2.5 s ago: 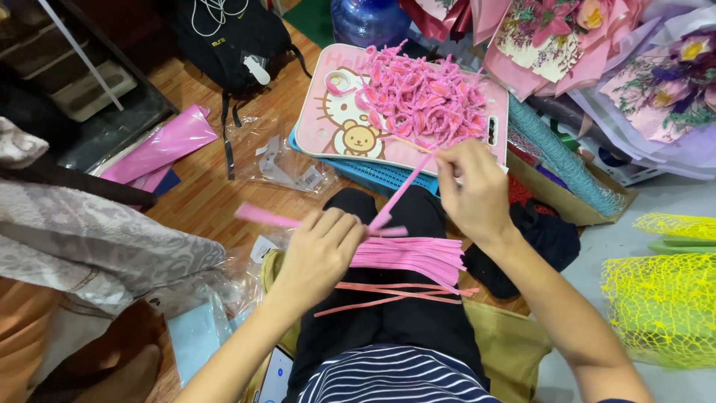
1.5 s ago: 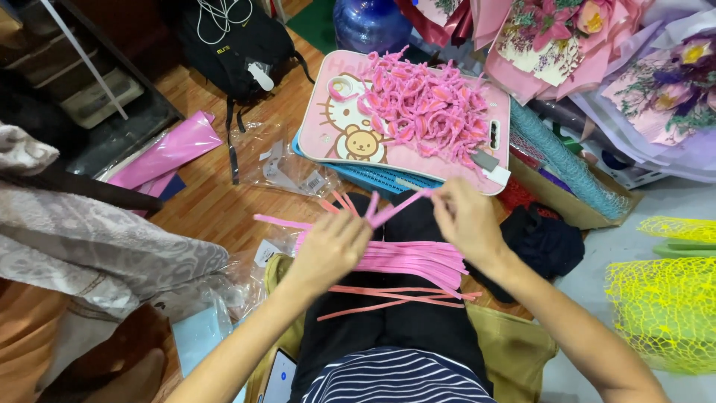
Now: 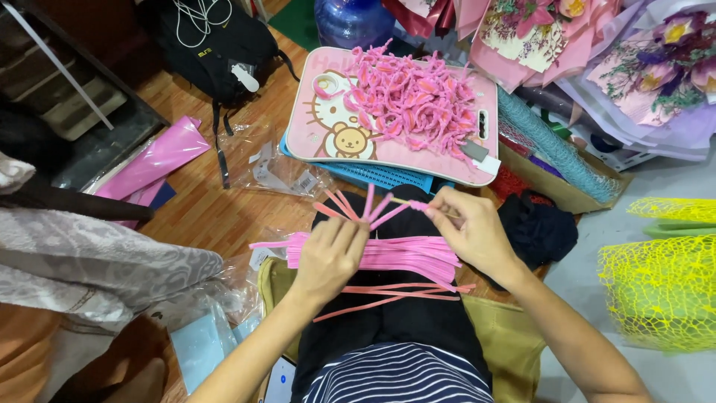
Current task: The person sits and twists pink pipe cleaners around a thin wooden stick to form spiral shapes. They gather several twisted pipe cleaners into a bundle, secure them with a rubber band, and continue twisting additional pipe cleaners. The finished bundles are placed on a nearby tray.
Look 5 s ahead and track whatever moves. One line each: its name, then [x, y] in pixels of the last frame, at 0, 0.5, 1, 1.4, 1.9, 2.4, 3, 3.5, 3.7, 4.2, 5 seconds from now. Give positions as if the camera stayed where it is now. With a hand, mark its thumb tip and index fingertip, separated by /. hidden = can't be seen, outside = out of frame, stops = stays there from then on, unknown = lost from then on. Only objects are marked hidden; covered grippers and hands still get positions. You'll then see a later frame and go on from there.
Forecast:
fanned pink and coral pipe cleaner bundle: [360, 225] [372, 229] [382, 231] [366, 225] [387, 229] [385, 219] [390, 219] [383, 211] [389, 235] [388, 243] [361, 211]
thin wooden stick: [412, 205] [409, 212] [390, 224] [408, 209] hidden hidden hidden hidden hidden hidden [455, 176]
left hand: [363, 227]/[363, 229] [377, 228]/[371, 235] [394, 242]/[388, 251] [373, 227]/[368, 237] [384, 222]/[379, 238] [388, 215]/[381, 222] [392, 217]/[386, 224] [393, 228]/[388, 237] [396, 239]/[394, 241] [393, 244]/[392, 246] [355, 216]/[362, 217]
right hand: [429, 214]/[429, 214] [421, 221]/[422, 224] [409, 237]/[405, 243] [424, 222]/[422, 227] [429, 231]/[430, 235] [421, 226]/[422, 236] [425, 226]/[429, 232] [425, 241]/[422, 238] [421, 231]/[423, 239] [421, 225]/[422, 228] [482, 169]/[476, 169]

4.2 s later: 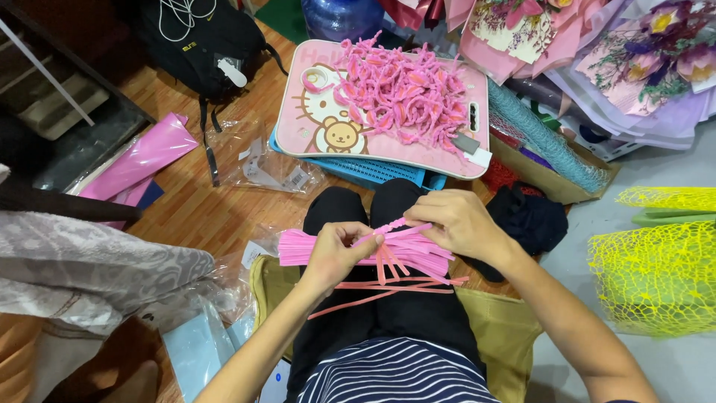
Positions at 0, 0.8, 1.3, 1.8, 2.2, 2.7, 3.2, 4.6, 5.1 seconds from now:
fanned pink and coral pipe cleaner bundle: [380, 238] [352, 207] [280, 196] [290, 212] [298, 219] [346, 218] [321, 210] [336, 226] [337, 214]
thin wooden stick: hidden [446, 169] [404, 191] [410, 187] [408, 185] [408, 187] [407, 188] [413, 177] [426, 193]
left hand: [385, 239]/[384, 241] [346, 211]/[353, 212] [272, 197]/[257, 176] [283, 214]/[267, 195] [300, 226]/[297, 209] [324, 235]/[347, 186] [322, 208]/[324, 201] [337, 224]/[346, 226] [344, 220]/[343, 220]
right hand: [412, 220]/[414, 222] [473, 162]/[467, 161] [407, 204]/[405, 182] [410, 195]/[402, 180] [408, 192]/[402, 180] [369, 249]/[364, 250] [409, 201]/[409, 201] [414, 178]/[411, 191] [429, 203]/[430, 216]

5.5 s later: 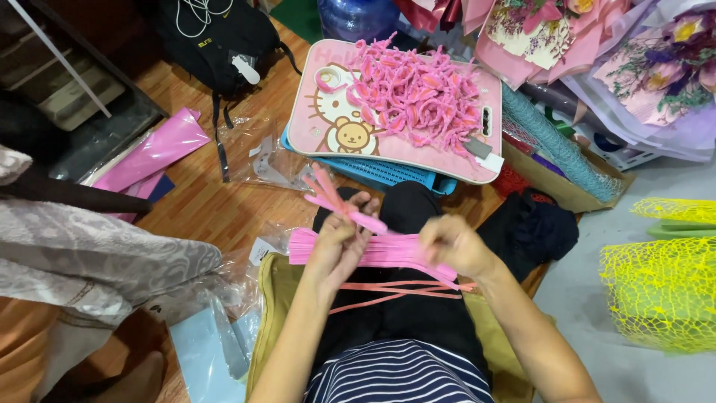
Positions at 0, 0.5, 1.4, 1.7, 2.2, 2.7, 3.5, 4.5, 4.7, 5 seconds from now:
fanned pink and coral pipe cleaner bundle: [345, 209] [351, 210] [366, 212] [374, 221] [370, 218] [379, 216] [378, 209] [375, 207] [377, 215] [378, 223]
thin wooden stick: [427, 204] [414, 210] hidden hidden hidden hidden hidden hidden hidden hidden
left hand: [354, 219]/[360, 215] [366, 221]/[367, 200] [373, 212]/[377, 209] [390, 220]/[384, 189] [377, 221]/[381, 224] [387, 215]/[387, 217] [383, 208]/[390, 205] [381, 207]/[381, 210] [380, 212]/[369, 225] [386, 221]/[372, 230]
right hand: [419, 254]/[421, 253] [428, 230]/[418, 230] [406, 253]/[406, 254] [416, 227]/[406, 222] [408, 224]/[404, 223] [397, 221]/[397, 227] [406, 229]/[405, 226] [404, 228]/[401, 228] [418, 231]/[408, 228] [416, 230]/[412, 232]

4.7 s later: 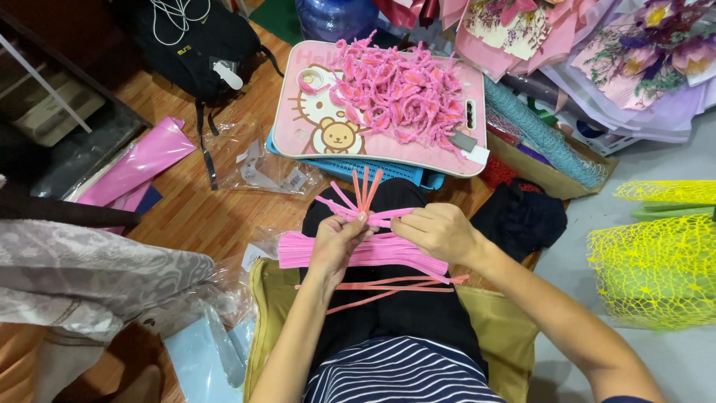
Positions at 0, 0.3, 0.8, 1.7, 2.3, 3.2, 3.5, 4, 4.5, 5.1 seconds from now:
fanned pink and coral pipe cleaner bundle: [364, 214] [365, 222] [323, 205] [328, 218] [318, 220] [321, 215] [313, 214] [304, 221] [333, 222] [334, 219]
thin wooden stick: hidden hidden [394, 268] [365, 334] stops
left hand: [366, 211]/[356, 224] [373, 219]/[360, 230] [329, 207]/[329, 207] [334, 219]/[330, 213] [321, 223]/[323, 220] [324, 215]/[331, 220] [314, 214]/[323, 209] [303, 221]/[307, 217] [336, 219]/[338, 231] [335, 215]/[336, 228]
right hand: [405, 228]/[395, 225] [402, 227]/[399, 229] [409, 266]/[415, 269] [372, 235]/[373, 224] [361, 236]/[369, 234] [398, 201]/[400, 201] [386, 206]/[386, 201] [376, 212]/[372, 213] [435, 186]/[432, 197] [432, 188]/[429, 203]

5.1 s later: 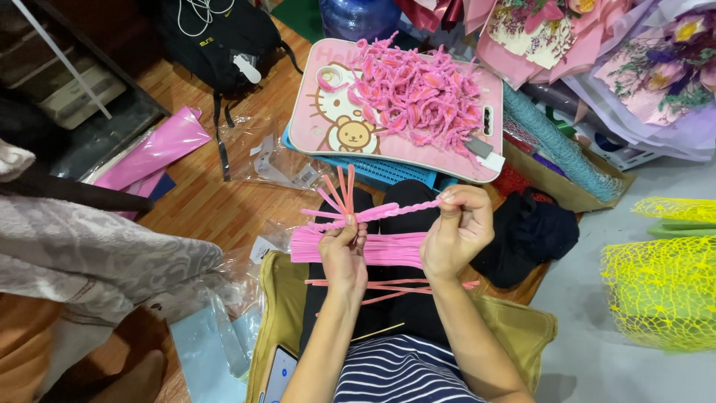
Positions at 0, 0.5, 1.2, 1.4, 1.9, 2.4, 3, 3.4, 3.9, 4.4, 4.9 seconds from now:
fanned pink and coral pipe cleaner bundle: [349, 215] [341, 205] [387, 209] [385, 210] [389, 229] [396, 250] [411, 280] [393, 248] [361, 214] [379, 235] [390, 237]
left hand: [349, 212]/[348, 224] [356, 205]/[352, 203] [381, 219]/[384, 214] [378, 220]/[381, 214] [394, 231]/[396, 240] [398, 252]/[395, 270] [417, 280]/[415, 294] [395, 249]/[399, 261] [362, 213]/[366, 225] [383, 234]/[382, 236] [393, 247]/[391, 263]
right hand: [451, 190]/[447, 204] [446, 173]/[444, 159] [407, 194]/[404, 191] [409, 190]/[405, 192] [402, 197]/[403, 199] [429, 159]/[427, 167] [437, 162]/[435, 170] [434, 153]/[431, 155] [364, 265]/[365, 204] [374, 217]/[339, 212] [392, 215]/[342, 214]

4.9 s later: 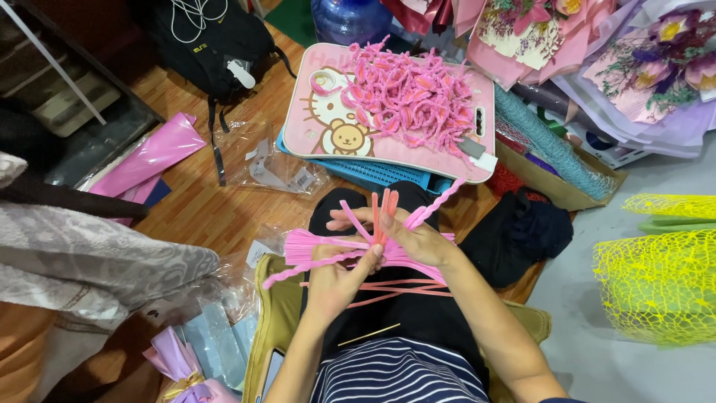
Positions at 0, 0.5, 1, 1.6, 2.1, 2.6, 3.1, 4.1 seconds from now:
fanned pink and coral pipe cleaner bundle: [380, 237] [388, 239] [388, 235] [399, 234] [401, 234] [403, 232] [387, 225] [401, 240]
left hand: [385, 248]/[382, 264] [389, 257]/[384, 265] [392, 244]/[381, 265] [397, 258]/[391, 264] [386, 246]/[387, 268] [394, 250]/[395, 260] [373, 228]/[386, 246] [391, 256]/[391, 283]
right hand: [381, 216]/[332, 216] [381, 234]/[336, 230] [370, 223]/[347, 249] [366, 240]/[355, 267] [379, 234]/[336, 217] [394, 225]/[342, 223] [394, 237]/[356, 179] [384, 238]/[344, 213]

